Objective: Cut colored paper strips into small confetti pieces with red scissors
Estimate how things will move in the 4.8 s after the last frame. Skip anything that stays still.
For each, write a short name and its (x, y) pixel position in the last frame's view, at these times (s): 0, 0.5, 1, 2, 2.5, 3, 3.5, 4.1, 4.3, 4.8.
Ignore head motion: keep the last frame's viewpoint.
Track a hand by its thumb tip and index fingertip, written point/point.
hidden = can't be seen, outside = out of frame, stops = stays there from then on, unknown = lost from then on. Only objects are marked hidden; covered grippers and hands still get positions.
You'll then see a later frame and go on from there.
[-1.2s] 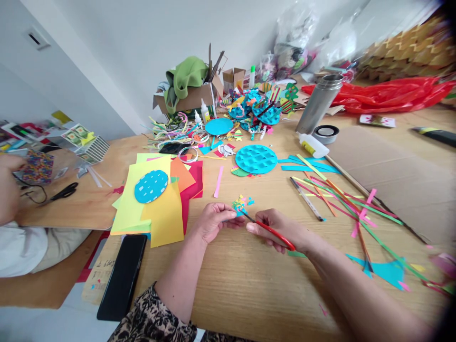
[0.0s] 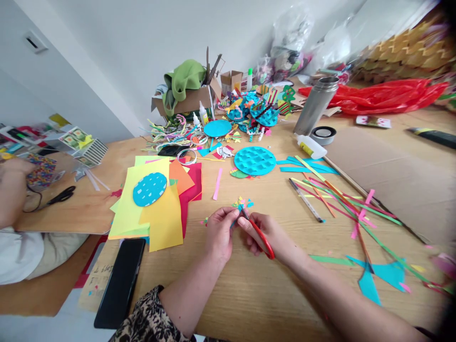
small blue paper strip: (237, 220) (238, 219) (238, 218) (237, 213) (239, 218) (239, 219) (238, 215) (238, 209) (238, 214) (238, 215)
right hand: (235, 220)/(247, 230) (235, 220)/(247, 230) (236, 220)/(249, 231) (242, 229)/(257, 236) (242, 232)/(256, 239) (242, 234)/(257, 238) (242, 233)/(258, 236) (238, 217)/(248, 230) (236, 220)/(248, 230) (235, 222)/(249, 232)

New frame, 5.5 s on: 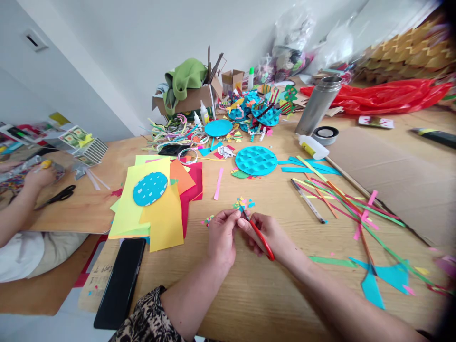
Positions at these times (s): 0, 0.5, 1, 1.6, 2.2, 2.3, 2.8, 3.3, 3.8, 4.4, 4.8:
red-handled scissors: (256, 231) (256, 231) (260, 227) (266, 231) (266, 230) (266, 231) (266, 233) (265, 235) (266, 232) (261, 229) (258, 232)
right hand: (235, 221)/(250, 231) (235, 222)/(252, 232) (239, 218)/(255, 228) (243, 231)/(257, 239) (245, 231)/(257, 243) (245, 232)/(257, 243) (244, 236)/(257, 239) (243, 236)/(259, 237) (242, 232)/(259, 235) (239, 223)/(252, 233) (235, 224)/(249, 233)

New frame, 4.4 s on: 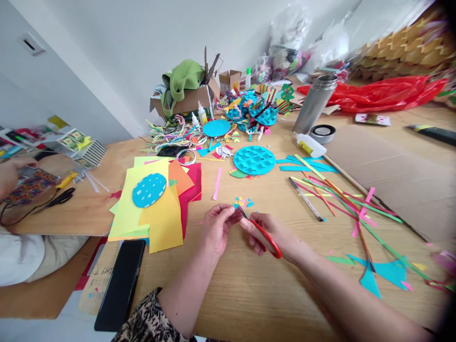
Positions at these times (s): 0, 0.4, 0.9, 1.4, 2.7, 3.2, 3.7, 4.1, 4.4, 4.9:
small blue paper strip: (236, 207) (237, 211) (239, 213) (239, 213) (239, 215) (238, 216) (238, 217) (238, 217) (238, 218) (238, 213)
left hand: (236, 209)/(233, 209) (236, 210)/(235, 214) (238, 212)/(237, 218) (239, 213)/(237, 217) (239, 216)/(236, 217) (240, 218)/(236, 218) (239, 219)/(236, 219) (239, 219)/(235, 219) (239, 219)/(235, 218) (236, 215)/(235, 215)
right hand: (237, 222)/(251, 233) (234, 224)/(248, 232) (234, 223)/(249, 232) (234, 223)/(249, 232) (240, 231)/(255, 236) (242, 233)/(255, 238) (241, 233)/(255, 239) (240, 234)/(256, 237) (240, 234)/(256, 235) (241, 230)/(258, 234)

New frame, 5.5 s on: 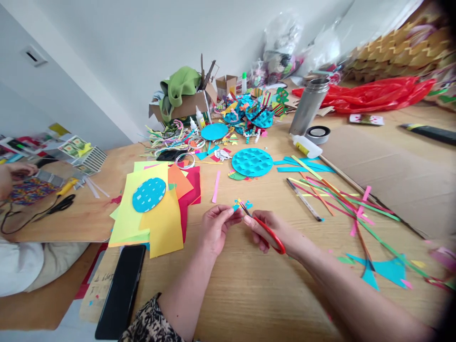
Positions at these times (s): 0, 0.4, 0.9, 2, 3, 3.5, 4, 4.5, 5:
red-handled scissors: (262, 224) (257, 230) (255, 232) (255, 232) (262, 227) (263, 232) stops
small blue paper strip: (236, 208) (236, 211) (238, 214) (239, 213) (236, 211) (237, 217) stops
left hand: (234, 210)/(233, 210) (235, 212)/(234, 214) (238, 215)/(236, 217) (239, 214)/(237, 217) (236, 212)/(235, 214) (237, 218)/(235, 219) (238, 219)/(236, 219) (238, 219)/(237, 219) (234, 214)/(233, 217)
right hand: (240, 221)/(254, 231) (235, 222)/(250, 231) (234, 224)/(249, 233) (234, 223)/(249, 233) (239, 225)/(254, 234) (241, 234)/(254, 237) stops

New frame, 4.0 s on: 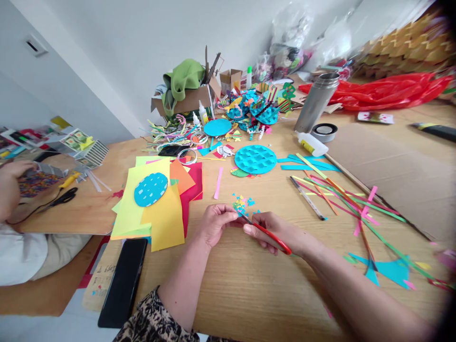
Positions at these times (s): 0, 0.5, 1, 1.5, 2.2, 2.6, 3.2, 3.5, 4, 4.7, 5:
right hand: (242, 232)/(257, 234) (241, 232)/(257, 234) (241, 230)/(259, 232) (241, 223)/(259, 228) (236, 221)/(248, 230) stops

